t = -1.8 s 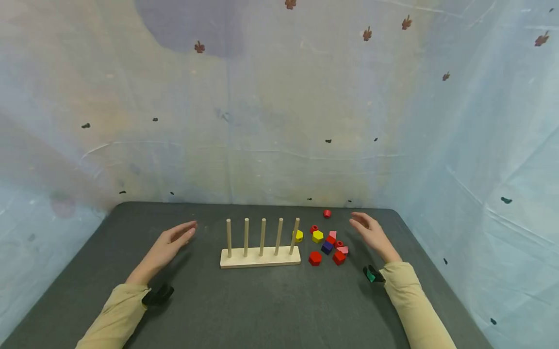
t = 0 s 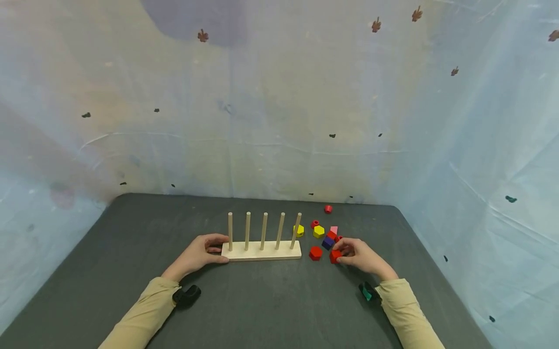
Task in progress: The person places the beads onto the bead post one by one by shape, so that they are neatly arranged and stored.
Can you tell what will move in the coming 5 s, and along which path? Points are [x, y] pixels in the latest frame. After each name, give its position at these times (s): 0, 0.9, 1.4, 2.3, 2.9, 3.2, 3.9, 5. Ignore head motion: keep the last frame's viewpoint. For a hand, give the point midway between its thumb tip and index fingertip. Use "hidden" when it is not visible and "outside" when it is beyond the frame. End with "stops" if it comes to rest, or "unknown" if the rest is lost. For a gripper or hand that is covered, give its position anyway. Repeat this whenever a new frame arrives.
red square bead: [335, 256] [327, 222] [304, 199] [239, 204] [235, 205] [233, 208] [234, 234] [233, 243]
right hand: [333, 257] [322, 223] [301, 201] [231, 205] [230, 206] [228, 209] [231, 234] [249, 244]

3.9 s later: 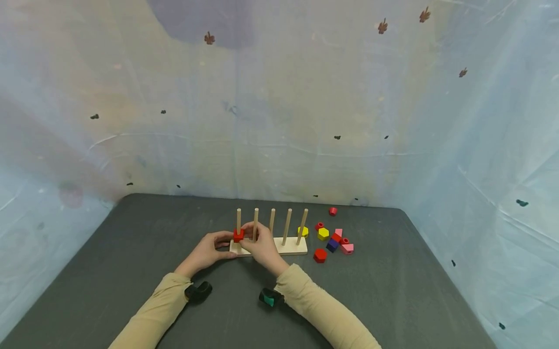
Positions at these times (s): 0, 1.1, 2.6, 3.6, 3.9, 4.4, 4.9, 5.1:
purple square bead: [332, 245] [332, 245] [332, 245] [332, 247] [332, 243] [327, 224] [313, 195] [298, 194]
right hand: [236, 235] [254, 246] [329, 241] [327, 246] [327, 244] [325, 225] [311, 196] [295, 196]

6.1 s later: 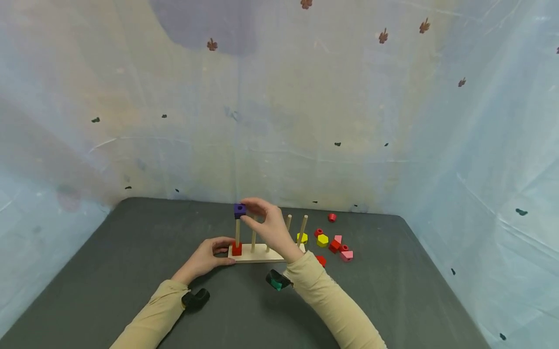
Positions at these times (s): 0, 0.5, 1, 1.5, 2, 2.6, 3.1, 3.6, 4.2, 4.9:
purple square bead: [240, 210] [238, 219] [237, 238] [237, 243] stops
right hand: [237, 210] [236, 216] [235, 235] [236, 243] [243, 242] [289, 242] [333, 230] [332, 242] stops

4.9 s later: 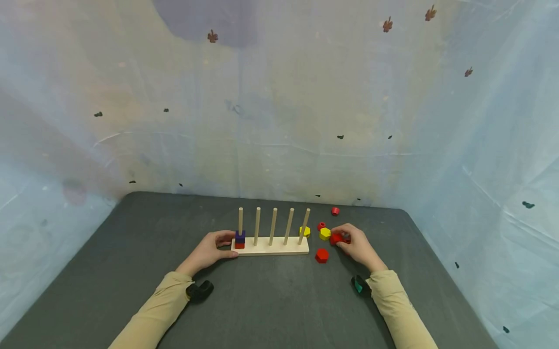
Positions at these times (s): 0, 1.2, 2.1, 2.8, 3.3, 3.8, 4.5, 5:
red square bead: [336, 238] [282, 197] [240, 205] [240, 212] [240, 226] stops
right hand: [331, 238] [280, 199] [238, 206] [238, 213] [237, 227] [238, 231] [260, 243] [304, 235]

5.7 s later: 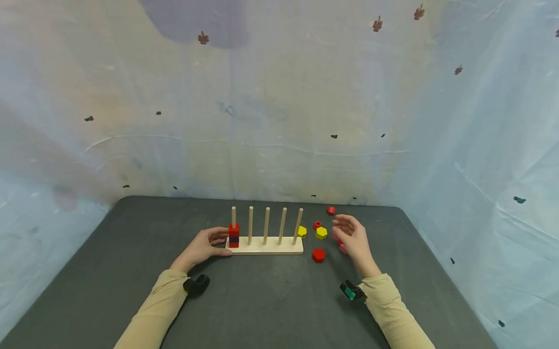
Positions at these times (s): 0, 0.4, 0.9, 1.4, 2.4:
right hand: [331, 224] [325, 228] [319, 230] [316, 233] [312, 239]

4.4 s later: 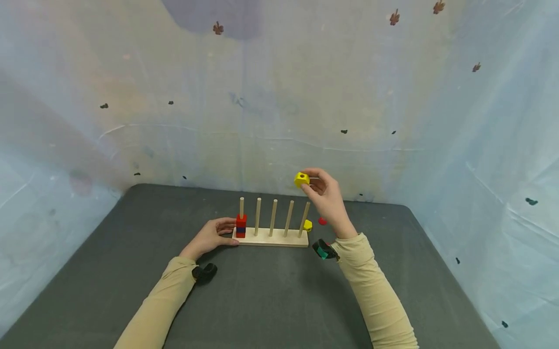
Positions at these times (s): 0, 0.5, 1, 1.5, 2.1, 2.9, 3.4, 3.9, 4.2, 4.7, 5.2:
yellow hexagonal bead: [301, 179] [272, 186] [260, 193] [259, 196] [258, 216] [256, 231] stops
right hand: [298, 179] [268, 187] [257, 194] [255, 196] [255, 216] [256, 230] [264, 230] [286, 237] [305, 240] [316, 243] [318, 248]

